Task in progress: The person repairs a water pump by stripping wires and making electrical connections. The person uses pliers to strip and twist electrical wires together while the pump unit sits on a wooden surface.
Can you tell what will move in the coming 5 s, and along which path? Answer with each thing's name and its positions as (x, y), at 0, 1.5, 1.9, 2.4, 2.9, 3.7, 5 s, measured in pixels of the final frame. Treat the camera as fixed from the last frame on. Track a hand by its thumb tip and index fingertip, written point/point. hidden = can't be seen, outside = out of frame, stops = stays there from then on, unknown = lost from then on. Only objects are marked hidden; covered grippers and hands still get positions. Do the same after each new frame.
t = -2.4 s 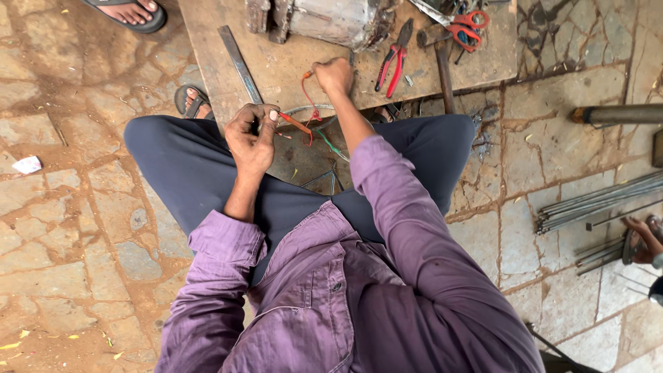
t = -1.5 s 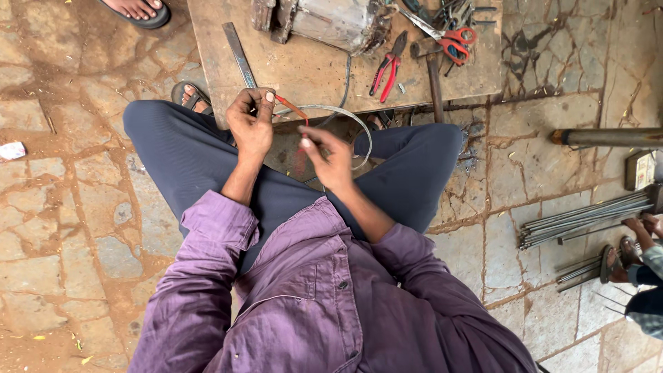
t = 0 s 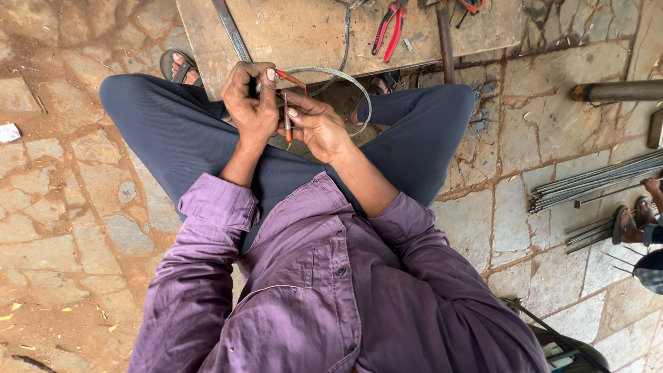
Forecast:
orange two-probe tester with red lead: (294, 82) (298, 81) (298, 83) (297, 84) (306, 93) (328, 96) (318, 96)
grey multi-core pump cable: (341, 74) (345, 77) (345, 77) (346, 78) (350, 83) (342, 75) (342, 66)
left hand: (269, 68)/(267, 73) (276, 73)/(274, 74) (280, 72)/(276, 77) (275, 71)/(274, 75) (285, 80)/(283, 82) (287, 93)/(289, 92) (288, 84)/(293, 80)
right hand: (292, 113)/(283, 96) (300, 97)/(302, 82) (295, 100)/(297, 84) (295, 109)/(294, 81) (309, 96)/(313, 77) (331, 103)/(334, 94) (315, 100)/(320, 92)

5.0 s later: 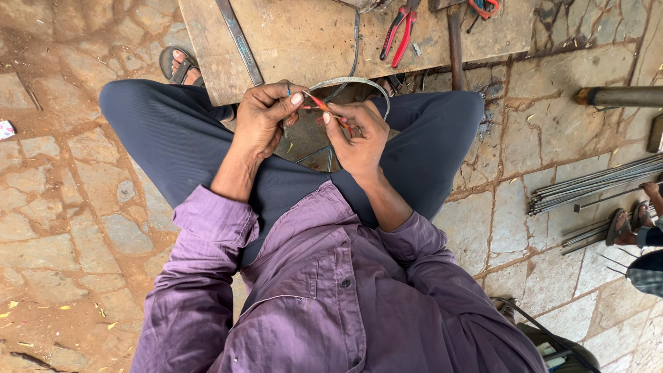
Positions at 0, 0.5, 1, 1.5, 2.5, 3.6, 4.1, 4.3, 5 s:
orange two-probe tester with red lead: (329, 111) (312, 96) (319, 97) (319, 100) (328, 101) (327, 101) (327, 102) (329, 105) (330, 109)
grey multi-core pump cable: (356, 80) (363, 82) (369, 84) (366, 86) (366, 87) (369, 87) stops
left hand: (299, 97)/(304, 93) (280, 77)/(282, 81) (289, 85)/(291, 86) (292, 88)/(293, 92) (302, 92)/(302, 94) (301, 88)/(298, 93) (304, 92)/(303, 93) (306, 93)/(304, 94) (310, 97)/(306, 99)
right hand: (327, 115)/(332, 107) (320, 135)/(316, 118) (305, 112)/(297, 97) (313, 111)/(300, 101) (316, 110)/(306, 103) (318, 115)/(303, 96) (319, 116)/(306, 102) (320, 116)/(307, 102) (320, 118)/(311, 106)

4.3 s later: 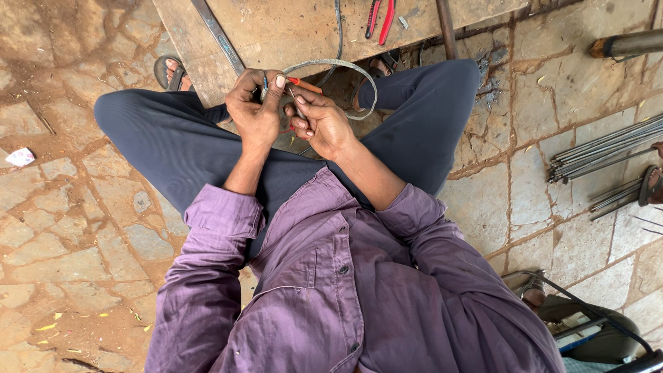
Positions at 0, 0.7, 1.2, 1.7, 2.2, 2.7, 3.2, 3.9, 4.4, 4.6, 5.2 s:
orange two-probe tester with red lead: (308, 86) (309, 90) (309, 90) (289, 78) (260, 61) (262, 61) (264, 63) (287, 77) (327, 102) (334, 100) (323, 103)
grey multi-core pump cable: (345, 63) (346, 65) (345, 65) (338, 64) (306, 63) (305, 56) (304, 56) (315, 65) (343, 74) (335, 73) (330, 67)
left hand: (280, 77)/(279, 78) (284, 80)/(282, 82) (284, 79)/(281, 81) (255, 68)/(256, 73) (221, 55)/(225, 63) (226, 52)/(227, 58) (227, 55)/(229, 62) (256, 63)/(254, 66) (283, 87)/(287, 82) (279, 89)/(283, 81) (295, 100)/(299, 94)
right hand: (302, 99)/(287, 88) (302, 102)/(292, 91) (302, 102)/(290, 85) (314, 99)/(295, 105) (316, 1)/outside outside (323, 5)/outside (323, 49)/(315, 39) (322, 100)/(320, 91) (325, 97)/(323, 88) (317, 103)/(315, 96)

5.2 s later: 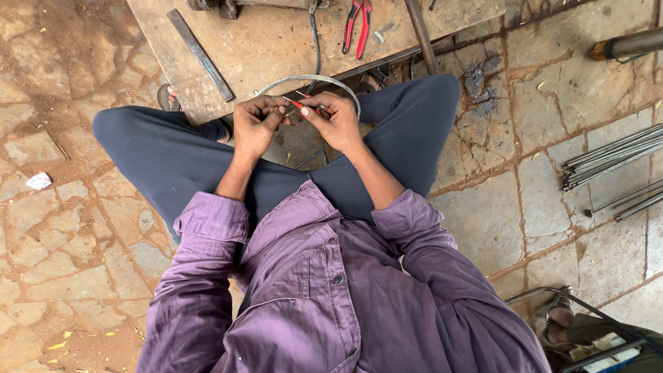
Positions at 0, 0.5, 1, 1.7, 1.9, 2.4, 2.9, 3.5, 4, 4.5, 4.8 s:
grey multi-core pump cable: (313, 77) (311, 78) (312, 77) (317, 76) (317, 76) (312, 76) (324, 77) (324, 77) (326, 77) (347, 78) (337, 75)
left hand: (283, 109)/(286, 103) (285, 108)/(287, 104) (294, 113)/(297, 113) (289, 107)/(297, 105) (287, 106)/(293, 106) (273, 98)/(279, 103) (272, 95)/(278, 99) (271, 96)/(278, 98) (271, 97)/(278, 99) (270, 97)/(274, 103) (268, 94)/(272, 96)
right hand: (304, 110)/(302, 104) (305, 110)/(304, 103) (303, 117)/(308, 113) (304, 118)/(311, 113) (303, 119)/(307, 112) (326, 91)/(322, 75) (308, 125)/(295, 108) (306, 123)/(295, 110) (308, 121)/(295, 109) (301, 117)/(291, 106) (307, 114)/(301, 98)

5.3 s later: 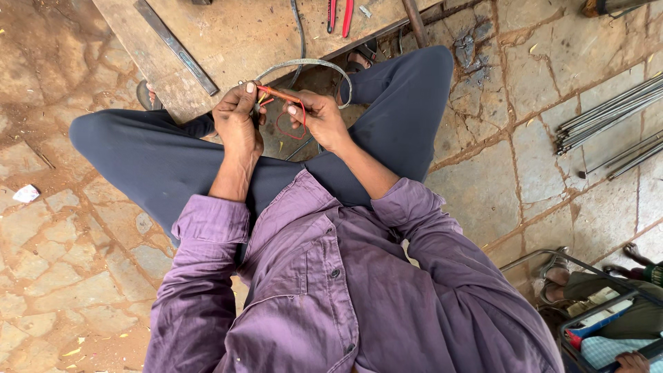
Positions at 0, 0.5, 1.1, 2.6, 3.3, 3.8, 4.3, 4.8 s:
orange two-probe tester with red lead: (282, 95) (287, 96) (288, 94) (290, 96) (351, 51) outside stops
grey multi-core pump cable: (311, 61) (316, 60) (317, 62) (315, 62) (314, 66) (295, 58) (298, 51) (309, 65)
left hand: (249, 84)/(256, 87) (251, 84)/(257, 87) (253, 82)/(260, 84) (254, 83)/(260, 87) (256, 100)/(263, 98) (261, 115)/(271, 111) (264, 99)/(273, 102) (256, 115)/(264, 105)
right hand: (288, 108)/(281, 92) (292, 116)/(281, 100) (290, 119)/(282, 99) (297, 118)/(285, 97) (349, 35)/(346, 25) outside outside outside

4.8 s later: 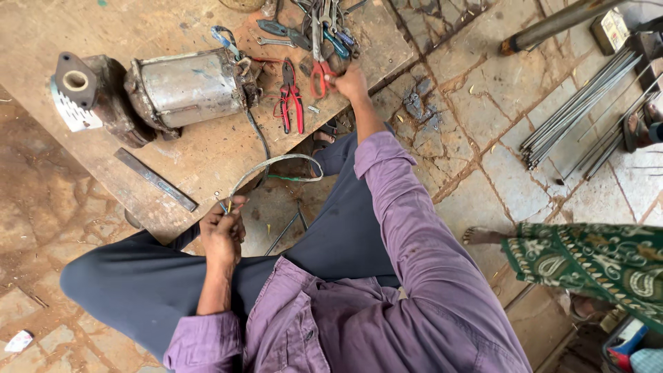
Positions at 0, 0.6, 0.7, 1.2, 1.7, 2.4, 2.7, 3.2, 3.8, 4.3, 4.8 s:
grey multi-core pump cable: (276, 160) (249, 178) (252, 177) (239, 173) (267, 166) (239, 173) (235, 174) (239, 199) (263, 225) (234, 194) (235, 190)
red-handled scissors: (318, 58) (264, 160) (266, 164) (274, 181) (301, 149) (299, 209) (298, 217) (309, 195) (309, 227) (309, 239) (377, 218)
left hand: (235, 211)/(242, 201) (263, 196)/(262, 201) (261, 199)/(260, 204) (274, 208)/(267, 212) (243, 191)/(241, 198) (253, 203)/(247, 203) (265, 217)/(256, 207) (253, 258)/(250, 247) (263, 278)/(270, 271) (261, 226)/(257, 213) (244, 244)/(239, 227)
right hand: (324, 75)/(338, 73) (285, 179)/(287, 173) (294, 174)/(294, 161) (272, 170)/(274, 153) (312, 139)/(308, 131) (268, 192)/(264, 179) (265, 199)/(259, 189) (283, 238)/(265, 226) (298, 274)/(267, 283) (280, 222)/(272, 203) (374, 179)/(367, 174)

